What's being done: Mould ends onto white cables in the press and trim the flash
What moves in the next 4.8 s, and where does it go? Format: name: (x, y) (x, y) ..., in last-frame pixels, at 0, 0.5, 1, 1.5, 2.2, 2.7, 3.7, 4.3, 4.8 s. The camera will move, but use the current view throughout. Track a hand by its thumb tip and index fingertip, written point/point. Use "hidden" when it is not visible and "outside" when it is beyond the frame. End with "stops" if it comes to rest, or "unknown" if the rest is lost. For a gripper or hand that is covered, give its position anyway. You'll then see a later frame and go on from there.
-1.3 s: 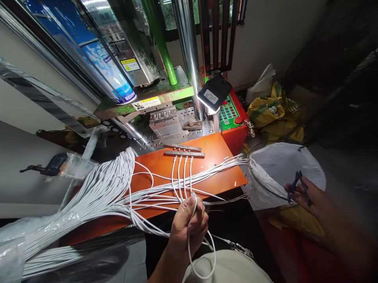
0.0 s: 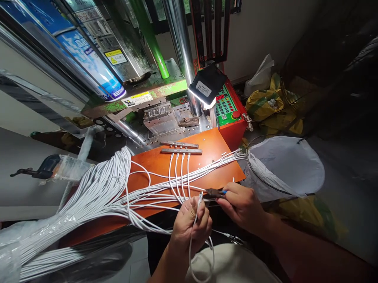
blue-handled cutting pliers: (217, 193) (217, 201) (223, 187) (234, 183) (217, 212) (207, 210) (205, 205) (207, 206) (209, 207)
white cable with moulded end: (192, 234) (191, 238) (204, 243) (233, 237) (202, 210) (197, 214) (193, 212) (195, 212) (197, 213)
left hand: (198, 198)/(199, 218) (200, 200)/(198, 219) (216, 205)/(214, 217) (211, 203)/(220, 206) (196, 196)/(195, 189) (191, 207)/(191, 204) (191, 210)/(190, 212) (192, 210)/(192, 212) (194, 212)/(193, 214)
right hand: (220, 198)/(228, 207) (216, 209)/(226, 211) (215, 201)/(221, 204) (229, 195)/(238, 202) (208, 217)/(217, 225) (207, 216)/(214, 224) (206, 210)/(215, 216) (208, 211)/(218, 216) (211, 213)/(219, 215)

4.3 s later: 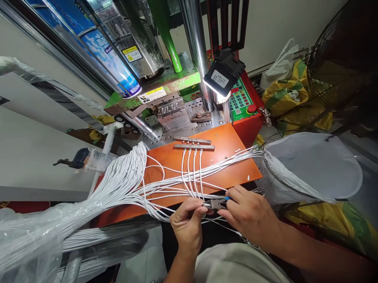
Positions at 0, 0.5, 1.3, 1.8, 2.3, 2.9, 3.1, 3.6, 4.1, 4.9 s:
blue-handled cutting pliers: (220, 203) (221, 204) (225, 200) (221, 201) (224, 199) (222, 198) (223, 197) (226, 197) (224, 200) (229, 200)
white cable with moulded end: (208, 208) (210, 210) (212, 203) (209, 205) (212, 203) (210, 200) (210, 200) (215, 202) (210, 201) (213, 198)
left hand: (205, 205)/(204, 207) (207, 208)/(206, 209) (206, 199)/(206, 199) (204, 202)/(203, 201) (204, 198)/(205, 198) (204, 197)/(205, 198) (203, 196)/(205, 197) (205, 196)/(208, 197) (208, 197)/(210, 197) (210, 200)/(210, 194)
right hand: (221, 208)/(231, 214) (223, 210)/(233, 213) (226, 203)/(236, 210) (222, 207)/(232, 214) (225, 204)/(236, 209) (223, 203)/(233, 208) (223, 203)/(234, 209) (227, 201)/(238, 210) (226, 204)/(237, 213) (229, 204)/(237, 212)

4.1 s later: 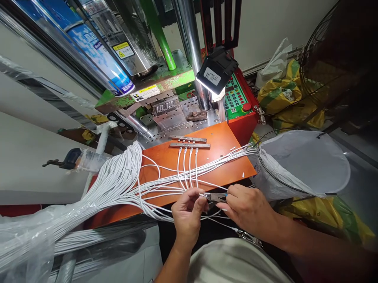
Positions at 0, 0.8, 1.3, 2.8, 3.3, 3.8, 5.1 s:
blue-handled cutting pliers: (219, 197) (224, 197) (223, 197) (221, 194) (226, 214) (227, 198) (224, 194)
white cable with moulded end: (205, 198) (208, 196) (207, 195) (211, 197) (215, 215) (212, 197) (210, 199)
left hand: (203, 195)/(205, 195) (206, 198)/(205, 192) (206, 202)/(205, 194) (207, 195)/(209, 194) (206, 198)/(208, 212) (204, 191)/(210, 193) (209, 203)/(208, 186)
right hand: (221, 201)/(232, 210) (224, 201)/(232, 208) (223, 202)/(231, 210) (221, 200)/(233, 204) (227, 208)/(242, 234) (227, 204)/(236, 213) (224, 199)/(233, 207)

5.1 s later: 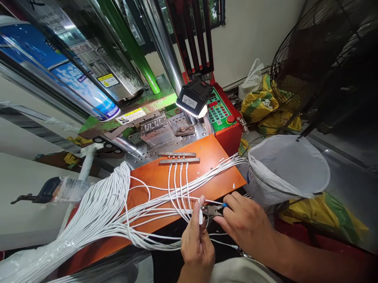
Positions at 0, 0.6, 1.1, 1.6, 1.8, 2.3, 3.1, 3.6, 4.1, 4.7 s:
blue-handled cutting pliers: (217, 209) (220, 207) (221, 212) (222, 212) (222, 209) (221, 213) (224, 211) (224, 212) stops
white cable with moulded end: (201, 217) (202, 211) (211, 231) (211, 217) (212, 218) (213, 222) (207, 218) (208, 219) (205, 214) (203, 212)
left hand: (202, 222)/(198, 204) (201, 217)/(203, 201) (205, 210)/(208, 222) (201, 201)/(204, 219) (201, 204)/(206, 219) (203, 205)/(211, 213) (204, 201)/(208, 217) (206, 201)/(210, 222) (201, 207)/(207, 222) (201, 210)/(206, 220)
right hand: (217, 214)/(227, 222) (221, 211)/(233, 214) (219, 217)/(233, 227) (224, 216)/(235, 226) (223, 216)/(234, 223) (223, 219)/(234, 228) (226, 217)/(237, 221) (224, 218)/(238, 221) (223, 217)/(233, 226) (221, 220)/(232, 226)

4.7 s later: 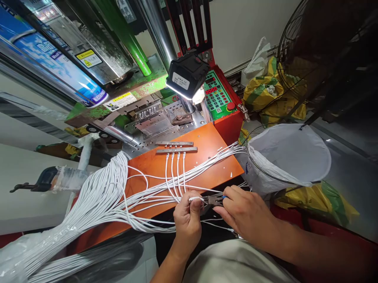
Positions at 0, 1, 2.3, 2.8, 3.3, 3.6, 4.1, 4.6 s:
white cable with moulded end: (198, 200) (198, 198) (198, 194) (202, 198) (198, 194) (198, 191) (197, 187) (195, 185)
left hand: (197, 198)/(202, 208) (200, 197)/(202, 206) (197, 194)/(201, 205) (200, 190)/(201, 207) (199, 188)/(199, 202) (197, 188)/(201, 200) (198, 187)/(199, 203) (197, 189)/(200, 205)
right hand: (217, 207)/(227, 213) (214, 207)/(227, 222) (214, 203)/(224, 214) (214, 205)/(232, 221) (216, 204)/(225, 212) (213, 201)/(222, 209) (215, 197)/(225, 210) (212, 198)/(221, 209)

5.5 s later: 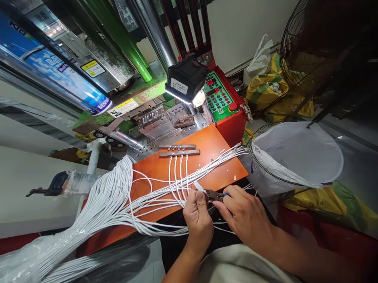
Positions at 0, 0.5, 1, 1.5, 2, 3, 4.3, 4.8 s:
blue-handled cutting pliers: (216, 197) (229, 215) (219, 195) (222, 197) (223, 198) (223, 196) (218, 191) (227, 202)
white cable with moulded end: (199, 188) (208, 199) (206, 205) (216, 214) (215, 205) (211, 195) (205, 184) (211, 188)
left hand: (200, 192)/(204, 207) (207, 194)/(206, 212) (199, 187)/(202, 195) (208, 192)/(206, 198) (209, 189)/(213, 197) (208, 186)/(211, 198) (206, 186)/(212, 197) (210, 184)/(207, 205)
right hand: (216, 201)/(226, 212) (226, 201)/(249, 227) (219, 201)/(230, 209) (221, 203)/(231, 211) (224, 202)/(231, 217) (224, 201)/(235, 213) (218, 197)/(229, 211) (225, 197)/(242, 224)

